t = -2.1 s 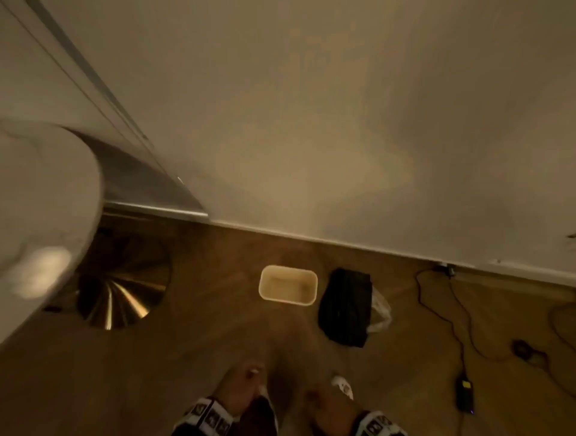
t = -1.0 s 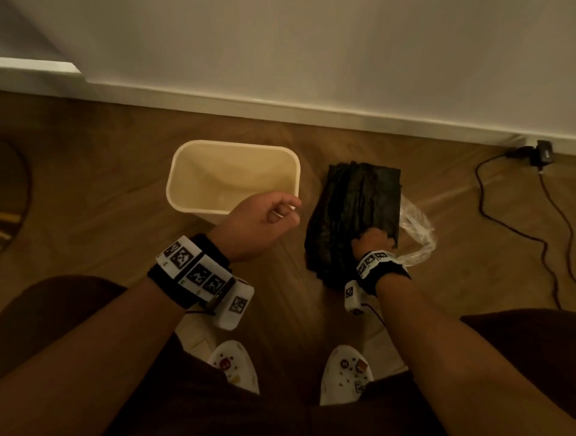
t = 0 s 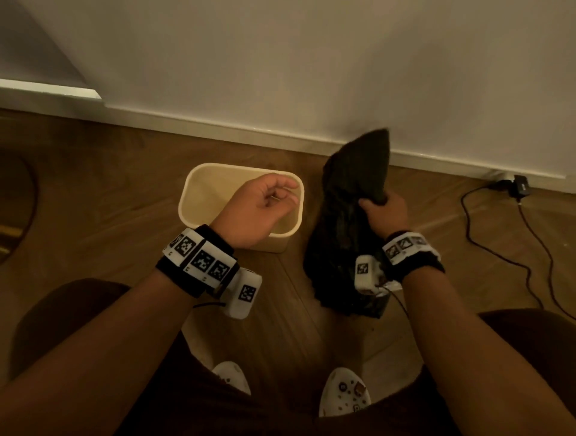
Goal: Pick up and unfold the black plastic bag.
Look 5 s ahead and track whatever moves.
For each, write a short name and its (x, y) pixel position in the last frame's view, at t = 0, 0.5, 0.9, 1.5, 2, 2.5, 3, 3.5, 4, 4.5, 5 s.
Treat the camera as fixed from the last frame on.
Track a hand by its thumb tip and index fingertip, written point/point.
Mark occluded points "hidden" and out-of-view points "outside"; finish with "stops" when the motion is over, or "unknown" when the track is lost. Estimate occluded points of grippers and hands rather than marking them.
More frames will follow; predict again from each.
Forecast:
black plastic bag: (354, 196) (327, 130) (294, 147) (305, 166) (312, 136) (306, 139) (295, 159) (287, 151) (301, 158) (317, 157) (334, 161)
left hand: (295, 200)/(299, 188) (281, 147)/(260, 138) (265, 168)/(268, 159) (275, 168)/(284, 166) (223, 145)/(228, 146) (198, 148)/(194, 143) (305, 227)/(304, 182) (303, 189)/(307, 171) (276, 151)/(279, 151) (207, 138)/(206, 136) (178, 161)/(178, 153)
right hand: (362, 201)/(366, 199) (354, 162)/(351, 149) (327, 176)/(356, 139) (323, 170)/(320, 159) (390, 137)/(391, 132) (387, 139)/(385, 134) (356, 138)/(336, 142) (301, 173)/(293, 159) (343, 142)/(339, 129) (425, 125)/(422, 121) (486, 127)/(487, 132)

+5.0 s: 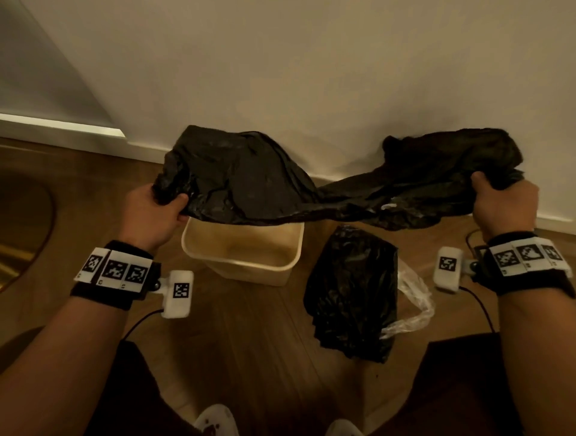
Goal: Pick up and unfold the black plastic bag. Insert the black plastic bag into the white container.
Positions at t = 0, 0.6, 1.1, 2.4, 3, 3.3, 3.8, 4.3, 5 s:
black plastic bag: (333, 198) (367, 200) (301, 189) (335, 183) (322, 203) (324, 197) (305, 209) (306, 176) (309, 186)
left hand: (184, 194)/(185, 186) (283, 236)/(277, 202) (288, 196)/(291, 187) (285, 213)/(293, 217) (242, 159)/(259, 158) (252, 165)/(263, 153) (242, 180)/(252, 164) (282, 159)/(290, 144) (197, 175)/(203, 163)
right hand: (478, 170)/(480, 174) (402, 157)/(400, 144) (296, 245)/(286, 233) (395, 147)/(364, 152) (413, 161)/(405, 185) (419, 157)/(394, 166) (358, 196)/(352, 192) (310, 198)/(301, 174) (448, 145)/(443, 140)

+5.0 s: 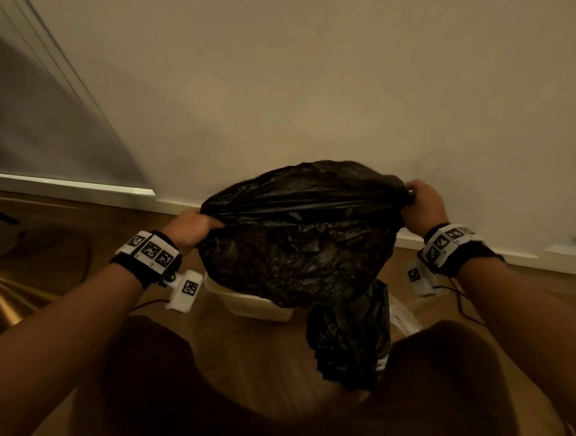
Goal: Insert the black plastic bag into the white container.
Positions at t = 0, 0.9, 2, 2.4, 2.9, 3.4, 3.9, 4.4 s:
black plastic bag: (304, 234) (304, 223) (309, 247) (331, 239) (387, 192) (357, 216) (339, 220) (324, 214)
left hand: (224, 228)/(227, 219) (221, 213)/(228, 209) (277, 196)/(304, 209) (277, 203)/(297, 212) (298, 232)/(263, 159) (277, 238)/(274, 213) (265, 244)/(267, 226) (223, 226)/(228, 227)
right hand: (403, 202)/(399, 198) (394, 219)/(391, 212) (336, 231)/(340, 179) (357, 215)/(346, 189) (441, 168)/(430, 146) (411, 196)/(402, 179) (397, 201)/(388, 184) (379, 202)/(371, 187)

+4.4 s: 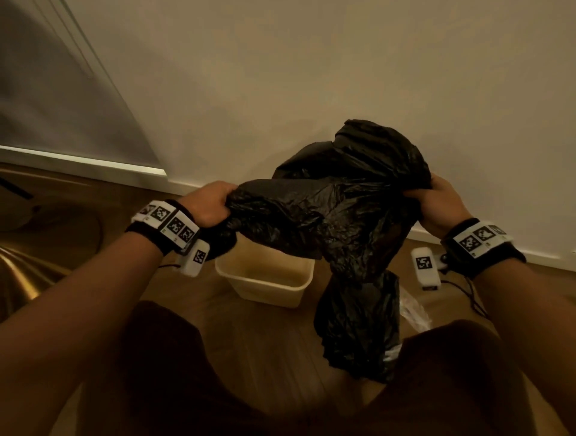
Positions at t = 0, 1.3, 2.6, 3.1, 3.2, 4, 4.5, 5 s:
black plastic bag: (342, 202) (352, 234) (335, 243) (316, 250) (315, 249) (281, 261) (269, 233) (269, 253)
left hand: (237, 210)/(242, 211) (267, 262)/(265, 254) (273, 262)/(263, 262) (275, 281)/(278, 255) (283, 282)/(287, 265) (278, 261)/(273, 251) (195, 247)/(192, 245) (233, 233)/(237, 201)
right hand: (402, 192)/(394, 175) (409, 216)/(401, 205) (370, 224)/(363, 212) (341, 226)/(334, 217) (336, 224)/(330, 215) (287, 233)/(284, 228) (335, 208)/(330, 220) (335, 207)/(328, 221)

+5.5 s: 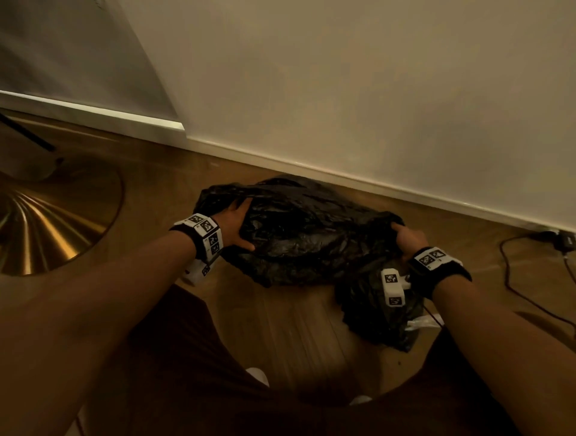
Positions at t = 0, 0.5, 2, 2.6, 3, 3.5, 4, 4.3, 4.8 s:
black plastic bag: (301, 232) (293, 231) (304, 261) (294, 268) (289, 278) (294, 275) (298, 277) (318, 281) (321, 280)
left hand: (256, 250)/(250, 193) (270, 212)/(262, 188) (278, 195)/(272, 202) (279, 247)/(252, 232) (262, 240)/(256, 244) (260, 246)/(259, 231) (269, 243)/(273, 225) (274, 249)/(279, 230) (273, 248)/(280, 228)
right hand: (387, 225)/(388, 232) (312, 259)/(306, 246) (337, 201)/(330, 205) (354, 181)/(344, 194) (297, 220)/(282, 238) (310, 240)/(313, 242) (289, 235)/(278, 239) (295, 230)/(282, 234) (306, 230)/(306, 232)

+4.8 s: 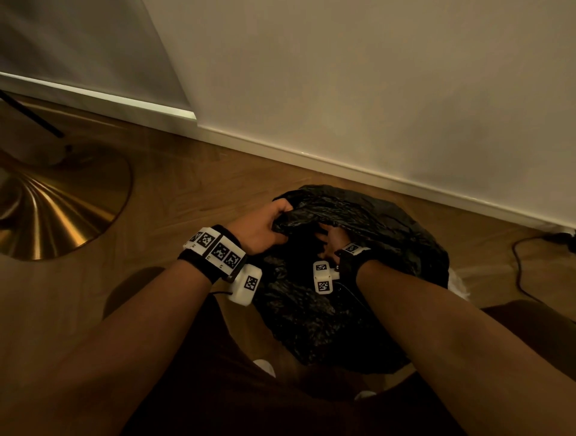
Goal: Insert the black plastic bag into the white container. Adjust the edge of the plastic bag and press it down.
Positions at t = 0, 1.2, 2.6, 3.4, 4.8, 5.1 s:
black plastic bag: (333, 274) (302, 229) (304, 223) (294, 212) (297, 211) (292, 208)
left hand: (287, 240)/(294, 221) (254, 211)/(253, 199) (244, 227)/(250, 246) (266, 246)/(265, 247) (264, 257)/(267, 243) (259, 256)/(257, 240)
right hand: (319, 224)/(317, 225) (320, 220)/(315, 226) (358, 233)/(344, 248) (333, 244)/(330, 249) (327, 258)/(330, 255) (331, 253)/(325, 246)

